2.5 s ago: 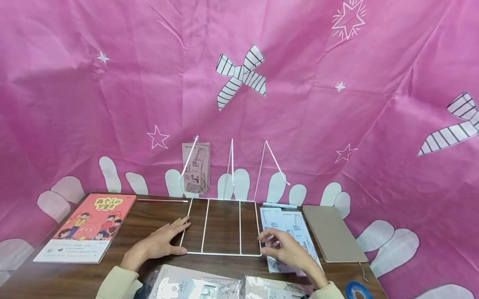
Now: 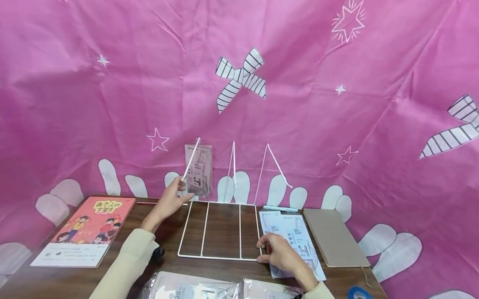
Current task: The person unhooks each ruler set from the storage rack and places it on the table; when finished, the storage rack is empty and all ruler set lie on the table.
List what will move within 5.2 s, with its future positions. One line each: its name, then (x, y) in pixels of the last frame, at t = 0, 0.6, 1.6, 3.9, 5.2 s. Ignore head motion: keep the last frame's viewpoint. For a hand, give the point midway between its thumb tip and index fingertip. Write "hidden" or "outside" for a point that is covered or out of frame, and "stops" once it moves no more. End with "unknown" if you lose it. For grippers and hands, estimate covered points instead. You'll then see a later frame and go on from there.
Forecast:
pink packaged ruler set: (199, 170) (198, 171) (197, 174) (189, 195) (186, 200)
left hand: (191, 187) (193, 181) (192, 184) (183, 205) (179, 212)

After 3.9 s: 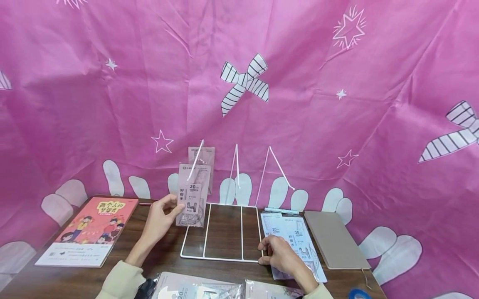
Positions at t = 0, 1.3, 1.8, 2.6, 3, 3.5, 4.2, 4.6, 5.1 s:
pink packaged ruler set: (193, 195) (191, 201) (190, 206) (187, 214) (185, 219) (184, 224) (164, 220) (151, 229) (137, 240)
left hand: (186, 206) (183, 212) (181, 217) (176, 225) (174, 229) (173, 231) (152, 229) (140, 234) (129, 240)

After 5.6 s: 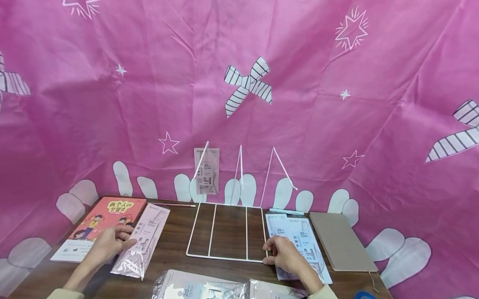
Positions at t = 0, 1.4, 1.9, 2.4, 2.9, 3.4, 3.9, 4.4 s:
pink packaged ruler set: (141, 240) (152, 219) stops
pink packaged ruler set: (207, 171) (207, 171) (207, 171) (207, 171) (206, 176) (203, 180) (202, 185) (201, 188)
left hand: (136, 240) (188, 192) (202, 182) (206, 180) (203, 183) (199, 188) (197, 192) (196, 196)

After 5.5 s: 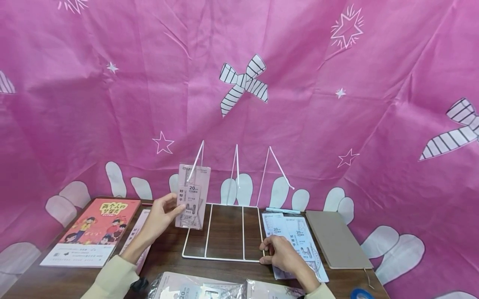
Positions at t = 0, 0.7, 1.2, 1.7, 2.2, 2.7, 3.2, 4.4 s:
pink packaged ruler set: (192, 197) (190, 202) (189, 207) (188, 211) (186, 217) (183, 222) (183, 226) (174, 226)
left hand: (188, 205) (186, 211) (183, 215) (184, 219) (181, 225) (178, 230) (177, 234) (171, 230)

